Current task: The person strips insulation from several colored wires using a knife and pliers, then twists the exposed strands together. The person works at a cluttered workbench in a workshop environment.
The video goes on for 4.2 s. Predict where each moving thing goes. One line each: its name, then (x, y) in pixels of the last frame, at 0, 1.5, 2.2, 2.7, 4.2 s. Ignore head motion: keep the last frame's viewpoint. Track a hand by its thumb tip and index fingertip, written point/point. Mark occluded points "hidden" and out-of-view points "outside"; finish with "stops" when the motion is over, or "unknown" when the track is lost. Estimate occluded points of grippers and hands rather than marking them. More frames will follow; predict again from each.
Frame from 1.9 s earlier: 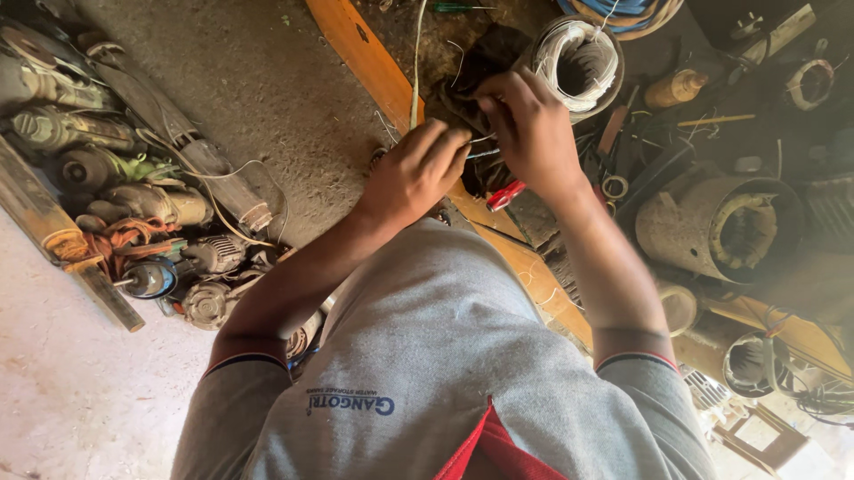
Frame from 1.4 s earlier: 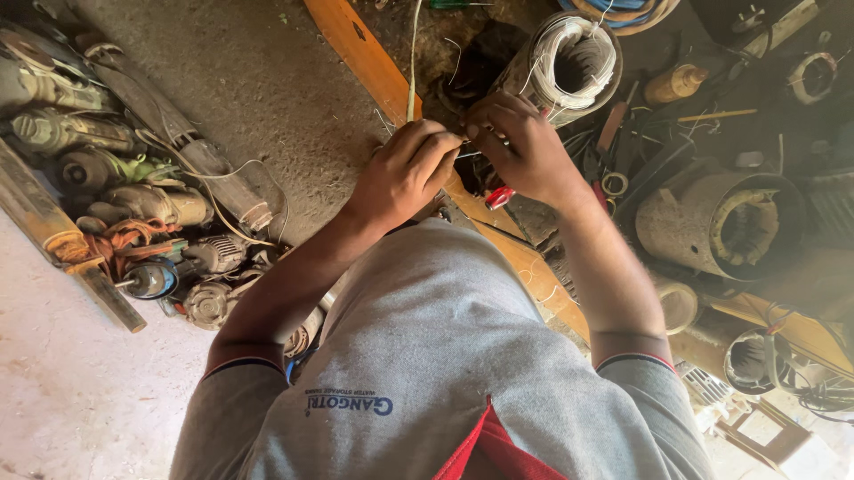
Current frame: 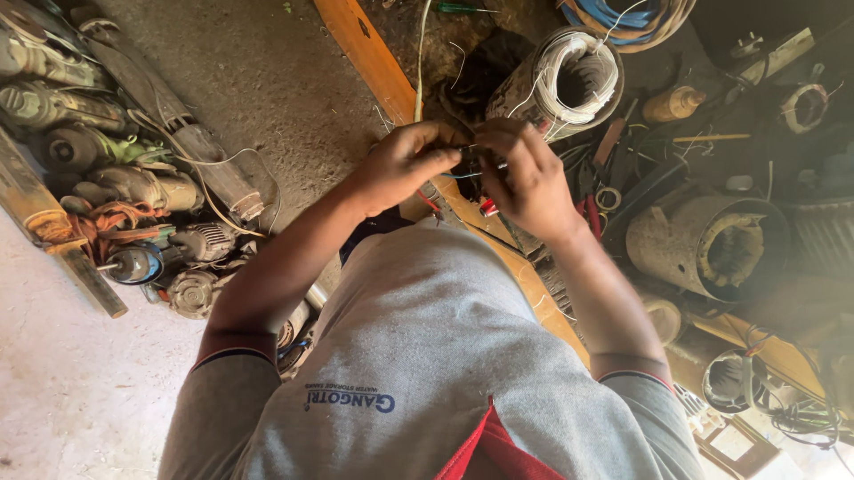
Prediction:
right hand: (484, 158)/(482, 137) (497, 109)/(495, 102) (488, 137)/(489, 126) (493, 163)/(490, 139) (477, 161)/(478, 139)

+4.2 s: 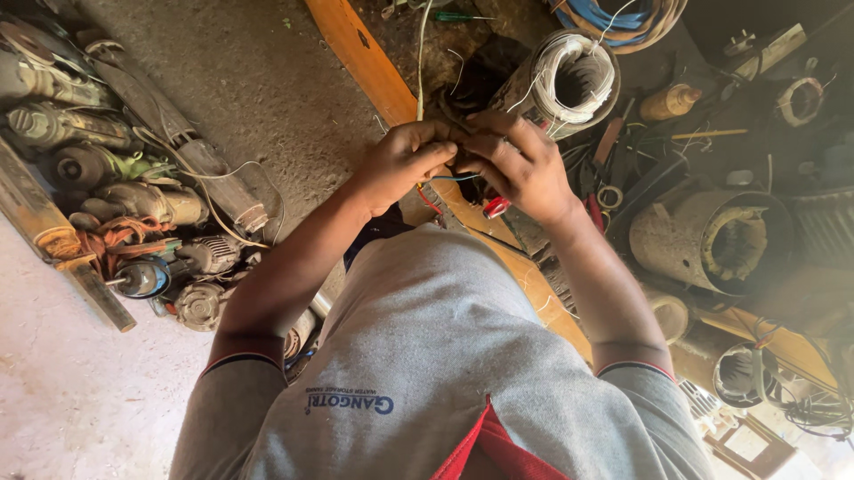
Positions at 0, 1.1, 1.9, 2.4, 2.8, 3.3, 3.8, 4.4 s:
black electrical tape roll: hidden hidden hidden hidden (525, 183) (489, 191) (533, 158) (490, 161)
pale cable with colored wires spliced to white leads: (438, 149) (443, 154) (435, 139) (448, 171) (441, 165) (459, 155) stops
left hand: (454, 149)/(459, 153) (456, 134)/(466, 152) (454, 119)/(450, 133) (443, 174)/(439, 163) (439, 179)/(451, 179) (474, 184)/(466, 173) (470, 157)/(469, 152) (471, 166)/(479, 134)
right hand: (472, 161)/(472, 140) (473, 161)/(475, 163) (495, 217)/(485, 226) (613, 191)/(612, 182) (527, 203)/(531, 193) (482, 215)/(499, 208) (553, 178)/(545, 173) (491, 178)/(500, 175)

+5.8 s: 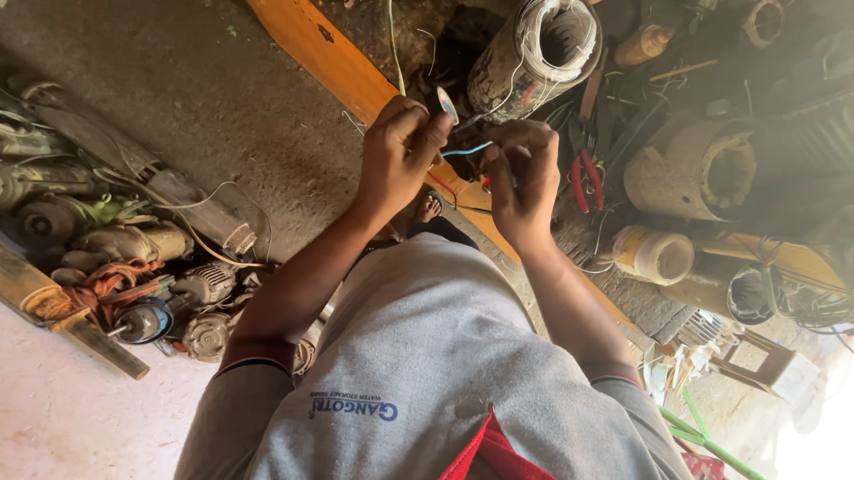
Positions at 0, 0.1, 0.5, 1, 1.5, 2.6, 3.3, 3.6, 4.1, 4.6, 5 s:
black electrical tape roll: (447, 107) (454, 112) (474, 155) (473, 113) (472, 113) (442, 103) (431, 112) (446, 123) stops
pale cable with colored wires spliced to white leads: (434, 140) (434, 141) (434, 136) (443, 138) (446, 138) (423, 136) (415, 143) (408, 149) (415, 148) (417, 154) (407, 151)
left hand: (448, 121)/(437, 139) (454, 125)/(445, 139) (455, 131)/(450, 132) (469, 130)/(453, 134) (469, 144)/(456, 141) (437, 125)/(422, 131) (422, 124)/(411, 134) (418, 140)/(417, 127) (428, 130)/(418, 131) (431, 127)/(431, 143) (431, 138)/(424, 131)
right hand: (491, 148)/(505, 134) (485, 149)/(502, 145) (501, 155)/(526, 136) (486, 153)/(500, 147) (499, 140)/(513, 132) (460, 143)/(468, 135) (452, 143)/(462, 133) (485, 111)/(491, 103) (460, 146)/(469, 135) (465, 137)/(479, 133) (482, 108)/(487, 103)

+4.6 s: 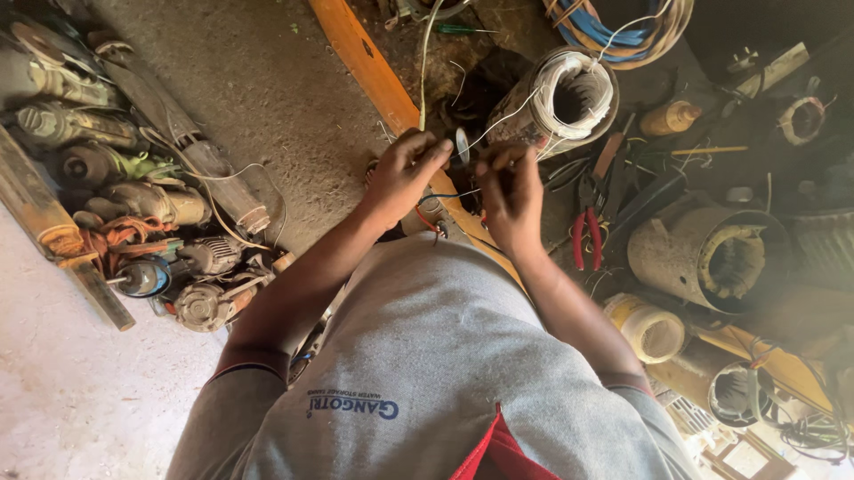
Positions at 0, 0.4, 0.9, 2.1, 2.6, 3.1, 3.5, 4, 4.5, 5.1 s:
black electrical tape roll: (462, 145) (463, 143) (461, 172) (470, 161) (503, 154) (541, 146) (477, 167) (463, 181) (456, 158) (458, 160)
pale cable with colored wires spliced to white leads: (430, 169) (421, 165) (420, 161) (437, 158) (438, 152) (437, 153) (436, 168) (429, 166) stops
left hand: (448, 147)/(446, 162) (446, 157)/(441, 149) (441, 142)/(427, 139) (478, 143)/(459, 144) (461, 129)/(457, 140) (447, 156)/(441, 140) (437, 171)/(433, 158) (445, 174)/(435, 168) (433, 174)/(429, 142) (448, 175)/(443, 164)
right hand: (478, 161)/(491, 160) (498, 138)/(505, 134) (485, 154)/(498, 148) (471, 166)/(472, 161) (528, 186)/(507, 184) (569, 128)/(543, 122) (467, 192)/(480, 180) (462, 200)/(469, 191) (451, 178)/(464, 169) (464, 197)/(464, 168)

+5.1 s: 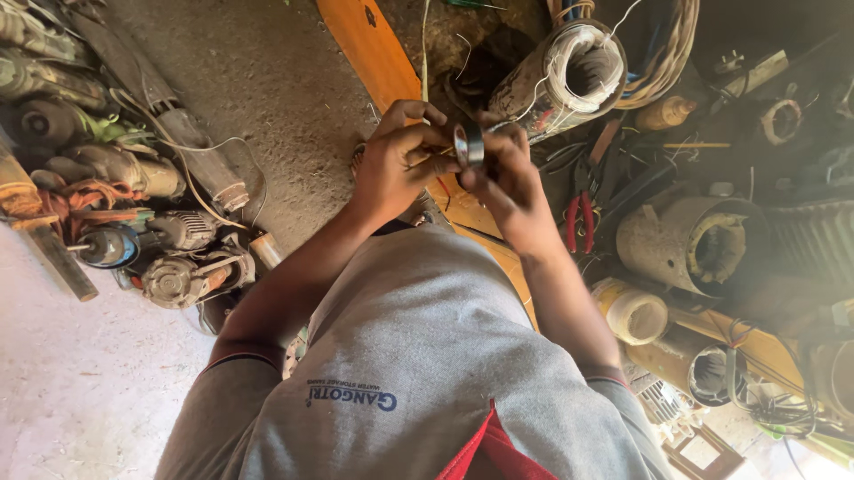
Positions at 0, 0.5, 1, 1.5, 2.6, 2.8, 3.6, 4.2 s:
black electrical tape roll: (468, 145) (472, 167) (470, 121) (458, 109) (477, 167) (472, 130) (469, 109) (465, 116)
left hand: (454, 160)/(450, 148) (454, 155)/(450, 147) (462, 145)/(450, 138) (450, 123)/(442, 140) (452, 145)/(447, 141) (463, 161)/(449, 149) (460, 138)/(447, 147) (451, 147)/(435, 143)
right hand: (471, 184)/(474, 154) (492, 168)/(512, 141) (477, 158)/(492, 154) (493, 165)/(508, 158) (498, 160)/(512, 157) (499, 160)/(514, 150) (494, 148)/(511, 144) (507, 134)/(515, 123)

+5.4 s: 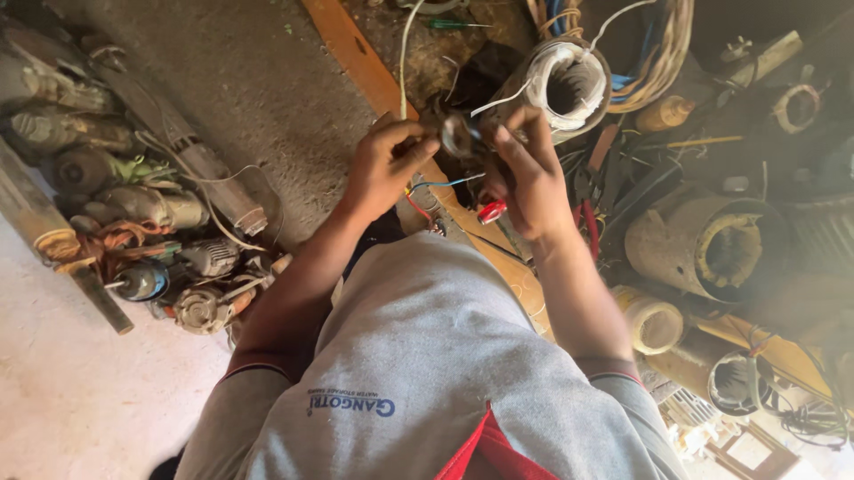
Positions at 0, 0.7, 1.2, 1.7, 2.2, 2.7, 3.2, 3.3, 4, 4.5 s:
black electrical tape roll: (458, 136) (453, 119) hidden hidden hidden (615, 172) stops
pale cable with colored wires spliced to white leads: (414, 167) (423, 163) (431, 162) (437, 167) (454, 182) (475, 207) (505, 233) (499, 238) (471, 222) (488, 222)
left hand: (434, 145)/(428, 140) (449, 152)/(440, 153) (460, 144)/(446, 146) (456, 148)/(455, 155) (486, 163)/(470, 161) (518, 162)/(532, 154) (578, 149)/(577, 149) (591, 148)/(584, 142) (588, 144)/(592, 140) (527, 226)/(538, 210)
right hand: (500, 137)/(509, 132) (506, 128)/(507, 117) (461, 169)/(464, 164) (473, 180)/(463, 169) (561, 172)/(565, 154) (469, 222)/(465, 200) (503, 240)/(510, 214) (501, 257)/(512, 221) (452, 259)/(491, 223) (491, 232)/(497, 223)

